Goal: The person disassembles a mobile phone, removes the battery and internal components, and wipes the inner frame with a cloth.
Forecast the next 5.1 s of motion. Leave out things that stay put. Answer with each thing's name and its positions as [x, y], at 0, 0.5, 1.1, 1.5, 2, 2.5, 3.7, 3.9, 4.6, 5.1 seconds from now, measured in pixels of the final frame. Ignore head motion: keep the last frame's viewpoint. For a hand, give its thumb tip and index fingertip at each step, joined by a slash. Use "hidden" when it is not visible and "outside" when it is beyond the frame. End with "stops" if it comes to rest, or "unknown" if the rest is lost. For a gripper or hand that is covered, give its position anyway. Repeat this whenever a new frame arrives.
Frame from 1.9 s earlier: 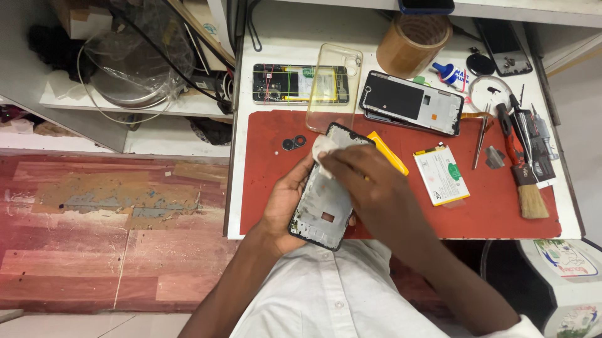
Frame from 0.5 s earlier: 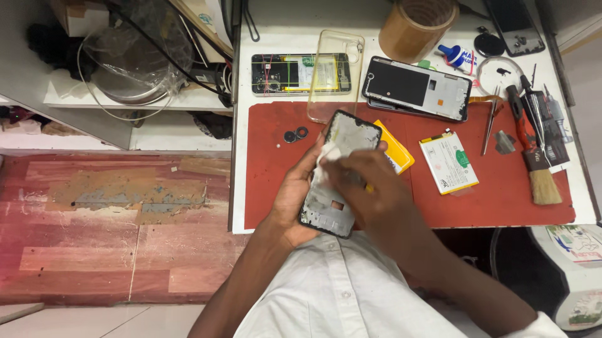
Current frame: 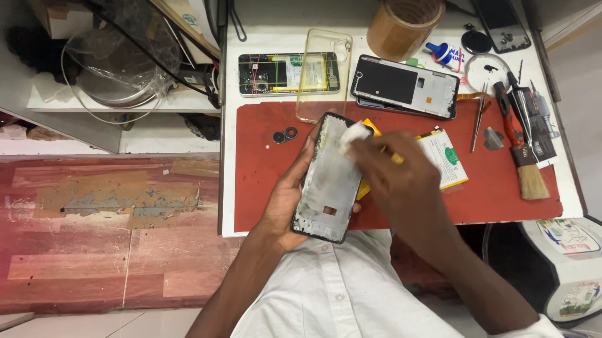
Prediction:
small white wiping cloth: [355, 137] [359, 144] [323, 156] [312, 176] [322, 163] [340, 171] [412, 167] [404, 170] [384, 163] [341, 149]
left hand: [304, 146]/[328, 122] [305, 147]/[328, 120] [308, 153]/[333, 125] [307, 150]/[330, 125] [311, 152]/[338, 126] [307, 152]/[332, 125] [288, 148]/[329, 132] [289, 147]/[332, 132] [293, 145]/[332, 131] [296, 151]/[331, 140]
right hand: [357, 169]/[352, 152] [361, 144]/[365, 133] [335, 172]/[333, 158] [325, 189]/[318, 172] [328, 182]/[325, 166] [351, 186]/[340, 171] [418, 193]/[411, 150] [411, 195]/[406, 153] [391, 167]/[401, 142] [344, 171]/[343, 141]

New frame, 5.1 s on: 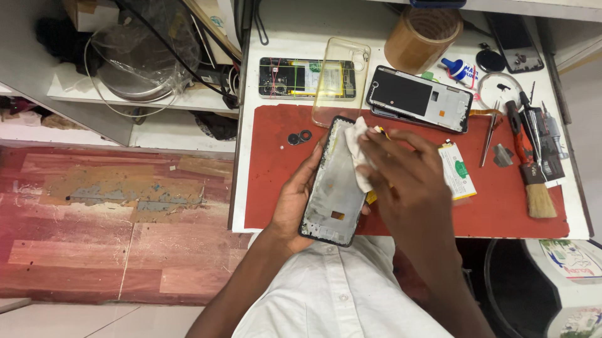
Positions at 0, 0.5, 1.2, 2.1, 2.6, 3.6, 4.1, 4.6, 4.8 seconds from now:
phone frame with gray metal plate and black rim: [339, 182] [346, 185] [346, 181] [342, 179] [342, 179] [366, 169] [398, 145] [369, 131] [362, 129]
small white wiping cloth: [358, 150] [346, 150] [330, 179] [311, 225] [360, 164] [377, 214] [500, 205] [456, 187] [486, 174]
left hand: [312, 149]/[348, 141] [319, 154]/[348, 150] [319, 150]/[357, 155] [313, 145]/[362, 147] [315, 147]/[337, 122] [337, 129]/[377, 115] [350, 95]/[420, 98] [320, 85]/[386, 67] [312, 81]/[372, 59]
right hand: [359, 172]/[361, 142] [351, 197]/[333, 156] [333, 189]/[334, 169] [322, 241]/[315, 222] [358, 177]/[357, 166] [406, 218]/[386, 202] [524, 191]/[504, 189] [488, 188]/[478, 176] [494, 166]/[496, 155]

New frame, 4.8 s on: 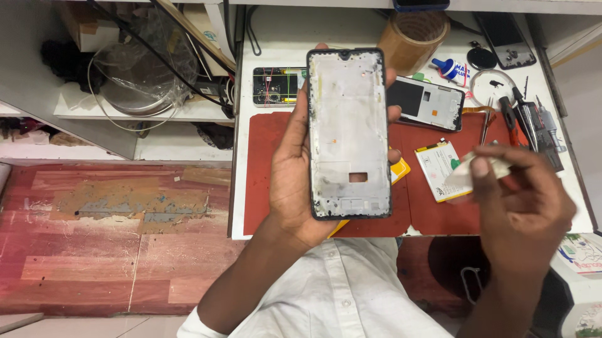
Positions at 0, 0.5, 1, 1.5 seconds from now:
phone frame with gray metal plate and black rim: [349, 134] [324, 125] [340, 134] [347, 148]
left hand: [298, 91]/[355, 68] [266, 106]/[288, 54] [292, 149]/[297, 81] [301, 135]/[314, 78]
right hand: [481, 165]/[484, 154] [462, 173]/[476, 154] [377, 195]/[374, 188] [376, 210]/[379, 201]

